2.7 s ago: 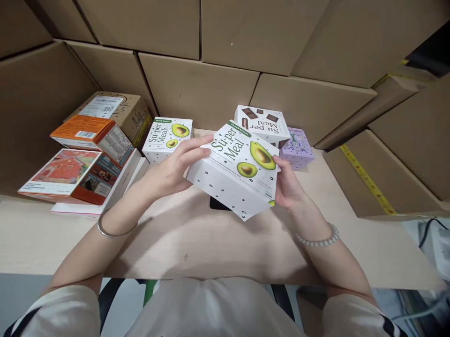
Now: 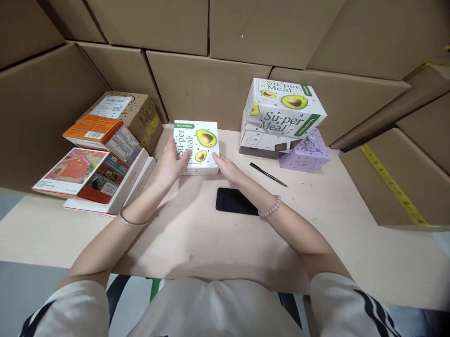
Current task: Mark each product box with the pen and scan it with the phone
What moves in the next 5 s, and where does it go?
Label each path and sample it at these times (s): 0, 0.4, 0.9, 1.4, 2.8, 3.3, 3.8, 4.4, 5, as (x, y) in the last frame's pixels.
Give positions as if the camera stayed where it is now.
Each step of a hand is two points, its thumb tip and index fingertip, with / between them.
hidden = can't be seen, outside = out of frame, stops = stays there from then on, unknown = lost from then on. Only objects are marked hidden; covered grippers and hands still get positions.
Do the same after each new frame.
white avocado Super Meal box: (196, 148) (218, 152) (238, 165) (241, 171) (209, 186) (212, 189) (235, 160) (236, 162) (229, 188)
left hand: (189, 150)/(176, 132) (199, 150)/(189, 130) (219, 197)/(207, 131) (214, 210)/(201, 145) unknown
right hand: (211, 151)/(204, 152) (221, 175)/(220, 162) (245, 194)/(241, 160) (251, 189)/(244, 154) (230, 191)/(228, 172) (231, 202)/(223, 155) (240, 194)/(260, 142) (241, 186)/(251, 142) (246, 157)/(228, 156)

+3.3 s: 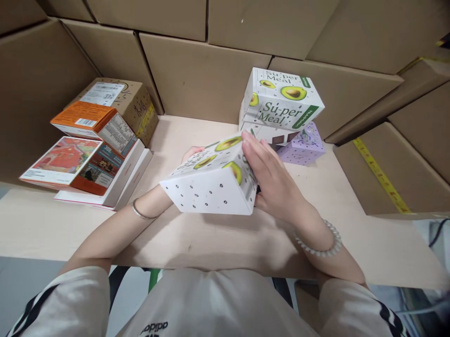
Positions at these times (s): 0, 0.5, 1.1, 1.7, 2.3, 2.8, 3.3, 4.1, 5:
white avocado Super Meal box: (212, 178) (234, 149) (240, 149) (229, 177) (238, 170) (227, 173) (231, 159) (224, 149) (222, 190)
black pen: hidden hidden hidden hidden hidden hidden hidden (265, 168) (305, 179)
right hand: (230, 191)/(223, 145) (239, 183)/(260, 132) (240, 176)/(250, 133) (245, 147)/(226, 147) unknown

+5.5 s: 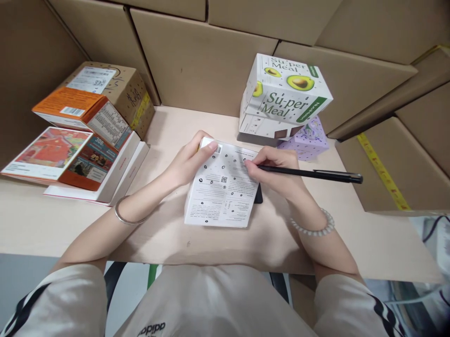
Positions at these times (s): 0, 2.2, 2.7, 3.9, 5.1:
white avocado Super Meal box: (221, 184) (213, 178) (211, 161) hidden (205, 148)
black smartphone: (258, 196) (250, 183) (262, 148) (262, 170) (226, 195)
black pen: (306, 173) hidden hidden hidden (254, 169)
left hand: (217, 141)/(211, 150) (208, 131)/(202, 144) (193, 122)/(193, 133) unknown
right hand: (244, 164)/(256, 175) (249, 196)/(240, 171) (259, 176)/(278, 133) (252, 203)/(283, 152) (243, 205)/(222, 184)

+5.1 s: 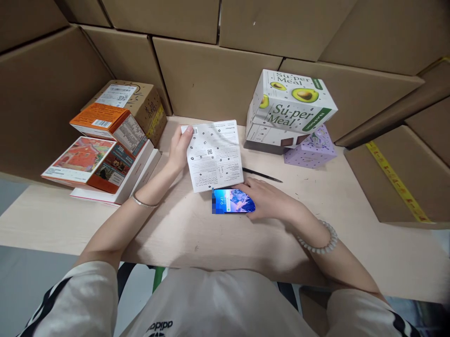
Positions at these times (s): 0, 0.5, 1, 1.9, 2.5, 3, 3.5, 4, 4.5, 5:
white avocado Super Meal box: (214, 155) (222, 157) (243, 127) (314, 71) (310, 79) stops
black pen: (262, 174) (262, 174) (262, 174) (262, 174) (262, 174) (262, 174) (262, 174) (264, 176) (265, 177) (269, 154)
orange and teal biscuit box: (90, 165) (90, 165) (90, 165) (90, 165) (90, 165) (90, 165) (129, 176) (176, 189) (227, 179) (222, 165)
left hand: (192, 124)/(193, 136) (196, 125)/(200, 137) (212, 154)/(200, 108) (283, 95)/(274, 62) (258, 121)/(259, 96) (197, 180)/(200, 173) unknown
right hand: (250, 211)/(229, 190) (244, 210)/(223, 183) (275, 167)/(273, 141) (309, 108)/(357, 50) (268, 155)/(281, 129) (212, 182)/(206, 171) (148, 171)/(138, 154) (208, 173)/(197, 160) (266, 179)/(263, 174) (262, 165)/(263, 166)

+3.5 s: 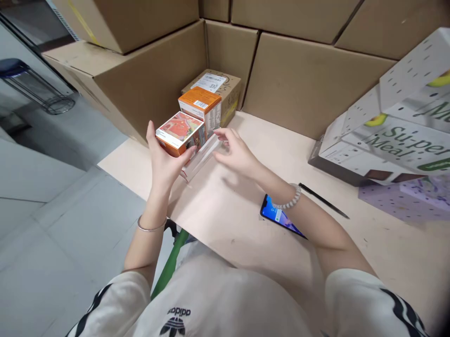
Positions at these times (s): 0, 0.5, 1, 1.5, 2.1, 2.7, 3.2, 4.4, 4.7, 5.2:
black pen: (323, 200) (325, 201) (326, 201) (354, 178) (346, 176) (341, 182) (359, 172) (367, 172) (386, 167) (396, 162)
orange and teal biscuit box: (212, 152) (254, 178) (289, 187) (293, 171) (306, 172) (304, 174) (311, 182) (328, 175) (333, 194) (350, 182)
right hand: (214, 153)/(210, 135) (280, 174)/(270, 158) (327, 204)/(323, 196) (336, 187)/(336, 188) (304, 197)/(314, 161) (311, 198)/(326, 152) (317, 190)/(326, 161) (360, 174)/(324, 168) (347, 190)/(322, 180) (355, 196)/(342, 172)

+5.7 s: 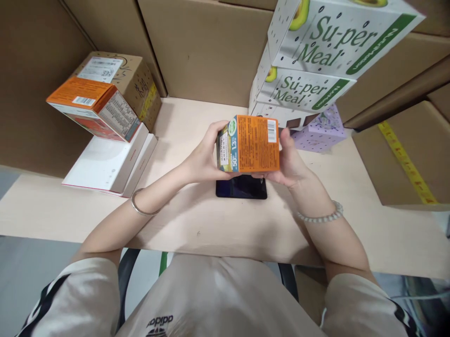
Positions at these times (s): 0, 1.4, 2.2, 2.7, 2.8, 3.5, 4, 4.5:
black pen: hidden hidden (297, 118) (359, 135) (377, 134) (313, 184) (312, 179) (304, 171)
orange and teal biscuit box: (249, 144) (238, 147) (259, 136) (236, 145) (238, 151) (240, 163) (240, 162) (228, 147)
left hand: (238, 183)/(236, 123) (238, 166)/(244, 160) (241, 177)/(249, 148) (236, 145)/(227, 118) (238, 146)/(228, 124) (245, 151)/(235, 141) (244, 151)/(234, 140) (227, 133)/(215, 127)
right hand: (283, 124)/(239, 144) (271, 151)/(227, 144) (279, 133)/(249, 129) (277, 127)/(267, 120) (333, 101)/(302, 111) (245, 175)/(253, 178) (246, 172)/(252, 175) (273, 151)/(272, 148)

